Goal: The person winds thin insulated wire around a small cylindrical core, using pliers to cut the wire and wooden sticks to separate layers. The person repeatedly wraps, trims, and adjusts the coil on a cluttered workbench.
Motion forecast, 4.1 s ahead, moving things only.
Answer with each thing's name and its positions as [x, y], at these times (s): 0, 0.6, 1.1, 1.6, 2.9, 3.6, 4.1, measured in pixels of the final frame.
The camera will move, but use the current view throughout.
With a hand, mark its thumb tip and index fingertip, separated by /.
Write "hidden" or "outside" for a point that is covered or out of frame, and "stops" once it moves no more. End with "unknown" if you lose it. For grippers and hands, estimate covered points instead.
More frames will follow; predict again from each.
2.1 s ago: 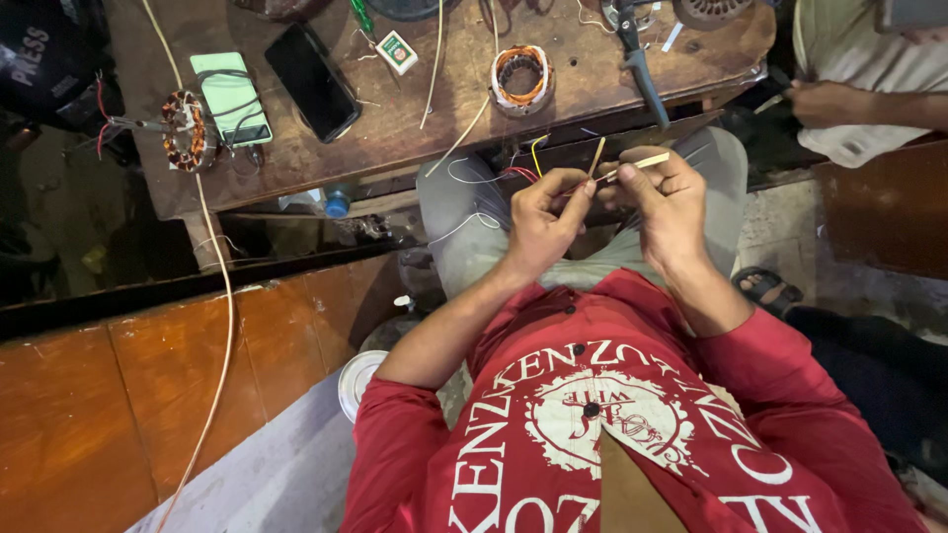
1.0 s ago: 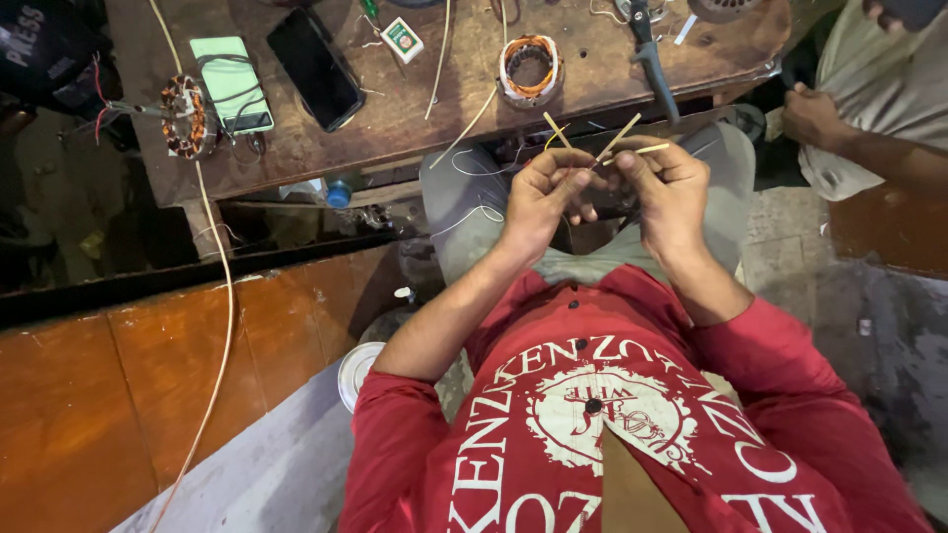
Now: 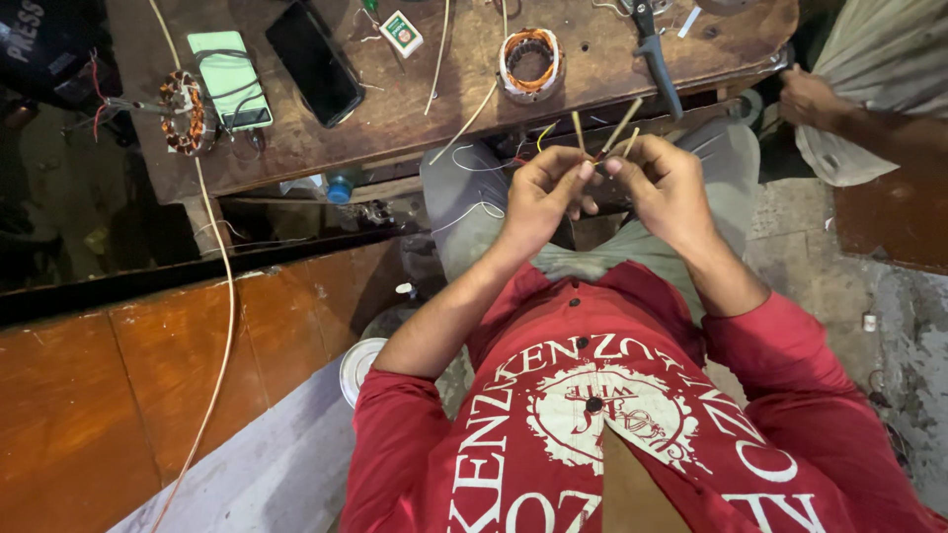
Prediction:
yellow wire with cream sleeve: [628, 148] [615, 159] [636, 152] [633, 154] [613, 149] [606, 144] [593, 156]
red wire with cream sleeve: [579, 136] [573, 131] [555, 132] [553, 132] [607, 160] [598, 152] [585, 161]
dark red wire with cream sleeve: [619, 129] [609, 134] [602, 128] [602, 128] [624, 154] [619, 149] hidden
left hand: [585, 168]/[590, 161] [581, 168]/[584, 160] [584, 166]/[586, 156] [584, 165]/[587, 155] [593, 181]/[602, 152] [589, 173]/[596, 143] [574, 188]/[588, 135]
right hand: [613, 164]/[615, 162] [607, 174]/[612, 167] [647, 147]/[636, 145] [632, 154]/[630, 149] [630, 165]/[627, 109] [610, 167]/[613, 130] [588, 169]/[581, 150]

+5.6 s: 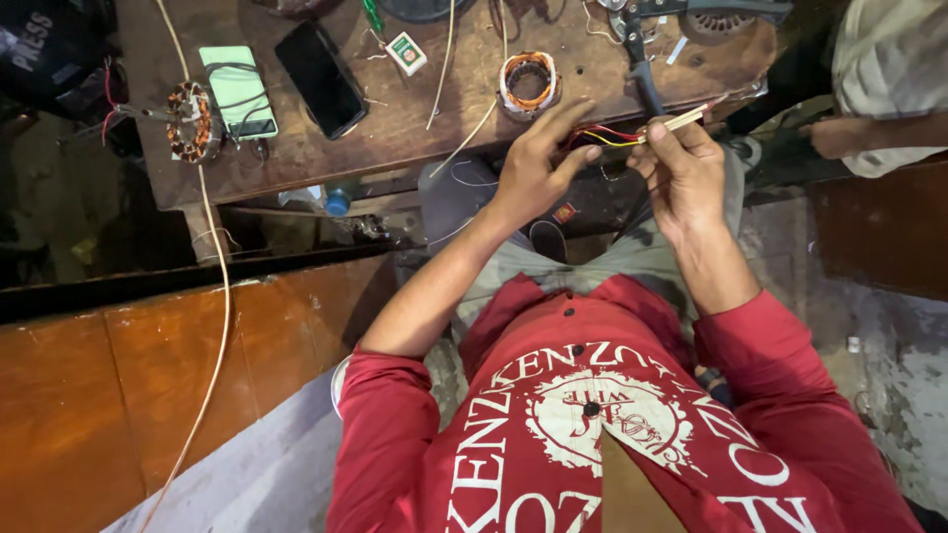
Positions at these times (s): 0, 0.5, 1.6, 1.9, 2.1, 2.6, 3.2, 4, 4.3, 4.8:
yellow wire with cream sleeve: [652, 133] [666, 125] [652, 125] [644, 127] [628, 145] [590, 189] [604, 188] [616, 147] [565, 148] [565, 148]
red wire with cream sleeve: [647, 132] [666, 123] hidden hidden hidden hidden [562, 219] [527, 184] [517, 173] [516, 171]
dark red wire with cream sleeve: [652, 129] [668, 120] hidden hidden hidden hidden [568, 219] hidden hidden [520, 169]
left hand: [594, 152]/[589, 106] [608, 148]/[605, 144] [653, 130]/[653, 109] [630, 125]/[629, 112] [631, 130]/[631, 116] [613, 231]/[630, 213] [587, 280]/[597, 244] [593, 157]/[590, 144] [518, 180]/[497, 169] [507, 188]/[504, 183]
right hand: [658, 128]/[654, 127] [641, 136]/[643, 135] [622, 146]/[615, 142] [619, 146]/[619, 137] [616, 150]/[617, 142] [619, 185]/[623, 161] [603, 173]/[590, 170] [632, 174]/[622, 174] [638, 179]/[651, 163] [590, 208]/[592, 196]

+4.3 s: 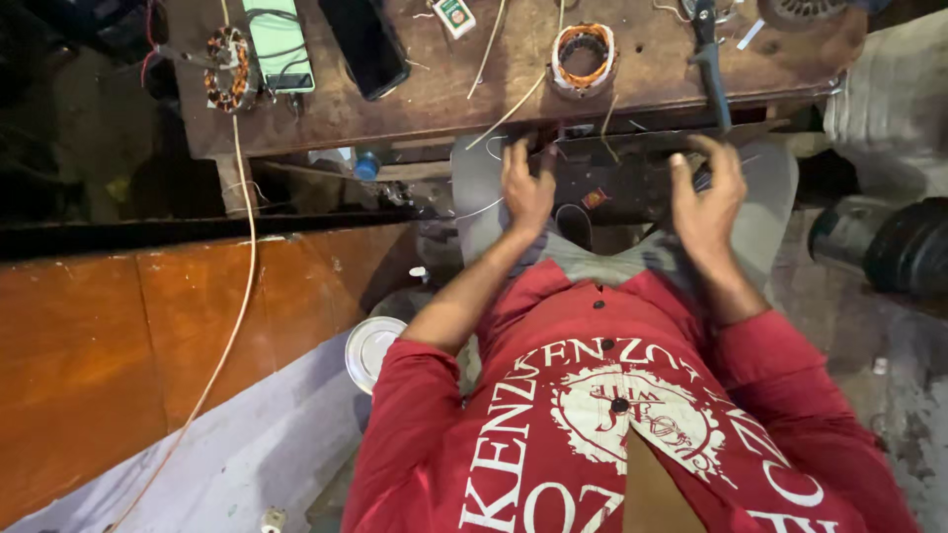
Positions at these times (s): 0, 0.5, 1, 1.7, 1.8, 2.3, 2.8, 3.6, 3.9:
red wire with cream sleeve: [550, 147] [552, 143] [574, 167] [578, 172] [575, 149] [558, 168] [550, 167] [564, 168] [567, 153]
dark red wire with cream sleeve: hidden [556, 142] [586, 203] [575, 219] [577, 223] [593, 198] [586, 180] hidden hidden
left hand: [550, 154]/[530, 140] [541, 161]/[538, 156] [564, 162]/[569, 165] [553, 151]/[565, 161] [584, 184]/[579, 164] [553, 162]/[550, 158] [551, 167]/[548, 163] [564, 174]/[574, 170] [566, 160]/[579, 156]
right hand: [681, 163]/[697, 148] [626, 190]/[630, 177] [588, 208]/[595, 183] [581, 209]/[585, 192] [582, 207]/[587, 192] [616, 187]/[617, 170] [590, 194]/[594, 168] [587, 235]/[592, 232] [579, 202]/[586, 206]

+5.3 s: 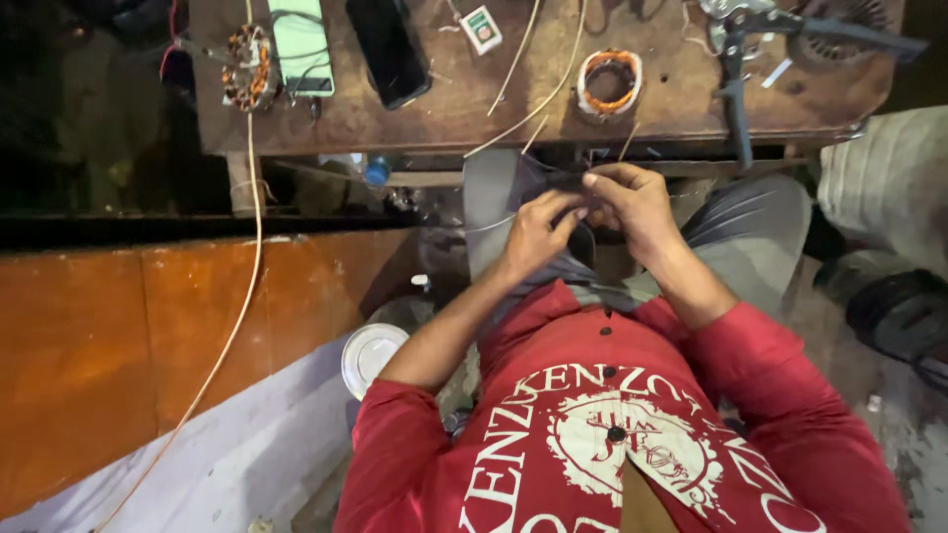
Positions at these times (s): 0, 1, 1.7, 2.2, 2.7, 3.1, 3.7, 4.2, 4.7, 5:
yellow wire with cream sleeve: [628, 142] [628, 142] [628, 142] [628, 142] [628, 142] [628, 142] [643, 137] [631, 139] [649, 132] [660, 114]
red wire with cream sleeve: [535, 136] [535, 136] [535, 136] [562, 127] [594, 160] [595, 171] [626, 153] [626, 140] [647, 135] [657, 119]
dark red wire with cream sleeve: [581, 184] [597, 192] [589, 174] [608, 162] [602, 167] [601, 178] [631, 158] [629, 145] [652, 137] [663, 121]
left hand: [581, 214]/[582, 200] [591, 183]/[605, 181] [583, 161]/[599, 158] [560, 134]/[554, 126] [589, 155]/[595, 144] [591, 154]/[596, 145] [619, 139]/[625, 130] [624, 135]/[630, 125] [596, 137]/[585, 87] [607, 137]/[631, 74]
right hand: [595, 182]/[590, 181] [598, 220]/[594, 222] [592, 218]/[589, 215] [605, 178]/[601, 169] [608, 180]/[605, 173] [619, 172]/[625, 160] [652, 155]/[656, 140] [641, 153]/[643, 132] [660, 144]/[657, 124] [675, 124]/[672, 108]

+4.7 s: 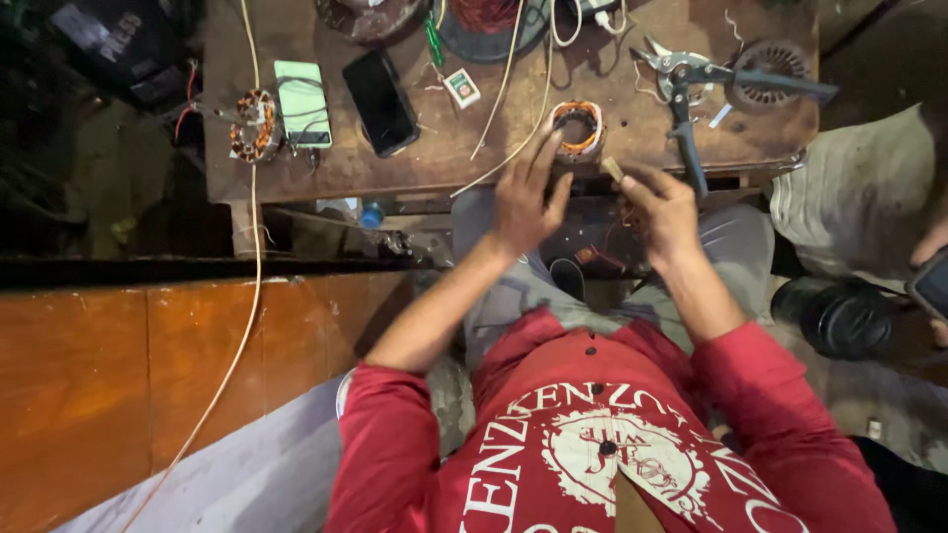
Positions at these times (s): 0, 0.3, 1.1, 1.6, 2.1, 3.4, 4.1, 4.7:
yellow wire with cream sleeve: [615, 173] [623, 159] [605, 165] [590, 161] [590, 160] [590, 157] [605, 166] [607, 166]
red wire with cream sleeve: [613, 176] [622, 162] [605, 168] [590, 162] [591, 161] [593, 157] [605, 168] [609, 169]
dark red wire with cream sleeve: [618, 178] [626, 164] [608, 168] [593, 162] [594, 161] hidden [604, 162] [609, 163]
left hand: [567, 177]/[554, 135] [577, 178]/[593, 124] [561, 178]/[580, 151] [579, 180]/[577, 131] [573, 161]/[571, 107] [563, 175]/[583, 150] [569, 168]/[579, 158] [565, 175]/[581, 163]
right hand: [625, 184]/[621, 167] [637, 166]/[633, 153] [619, 171]/[618, 156] [607, 171]/[603, 157] [604, 165]/[608, 155] [602, 159]/[600, 148] [607, 132]/[602, 118] [618, 117]/[599, 102]

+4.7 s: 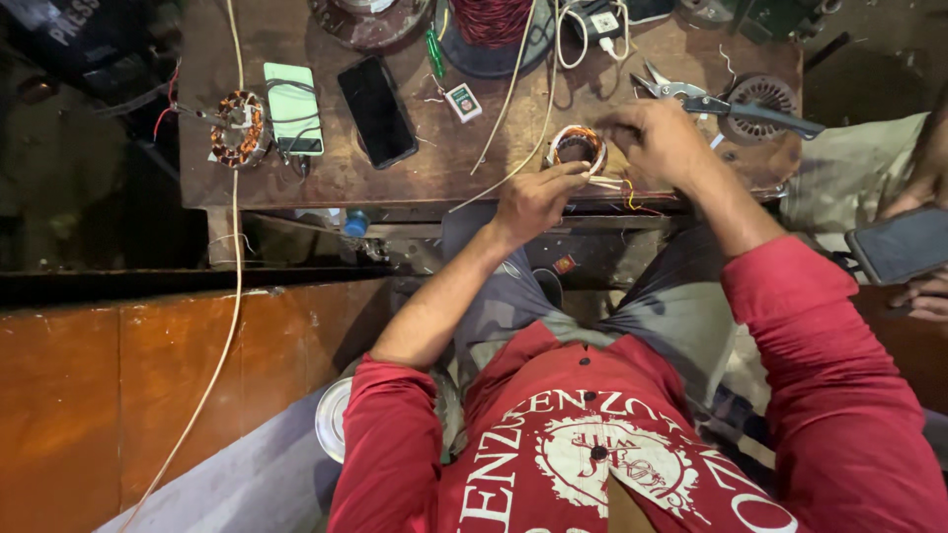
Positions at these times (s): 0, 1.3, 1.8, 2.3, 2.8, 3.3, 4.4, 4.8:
copper-wound stator with white insulation: [576, 152] [573, 152] [574, 152] [571, 152] [564, 153] [571, 148] [564, 154] [556, 149]
yellow wire with cream sleeve: [613, 182] [598, 176] [593, 172] [588, 174] [595, 170] [602, 166] [589, 107] [543, 94]
red wire with cream sleeve: [610, 185] [595, 179] [592, 174] [587, 177] [596, 173] [605, 168] [595, 113] [549, 96]
dark red wire with cream sleeve: [610, 179] [595, 173] [593, 169] hidden hidden hidden [599, 116] [603, 121]
left hand: [567, 188]/[584, 177] [569, 184]/[580, 166] [578, 186]/[580, 170] [575, 186]/[582, 176] [581, 187]/[589, 177] [572, 188]/[585, 179] [562, 187]/[574, 168] [578, 180]/[574, 161]
right hand: [621, 135]/[604, 119] [607, 174]/[604, 162] [606, 166]/[598, 155] [615, 174]/[587, 160] [581, 163]/[548, 137] [587, 145]/[563, 128] [593, 128]/[598, 109] [565, 103]/[567, 95]

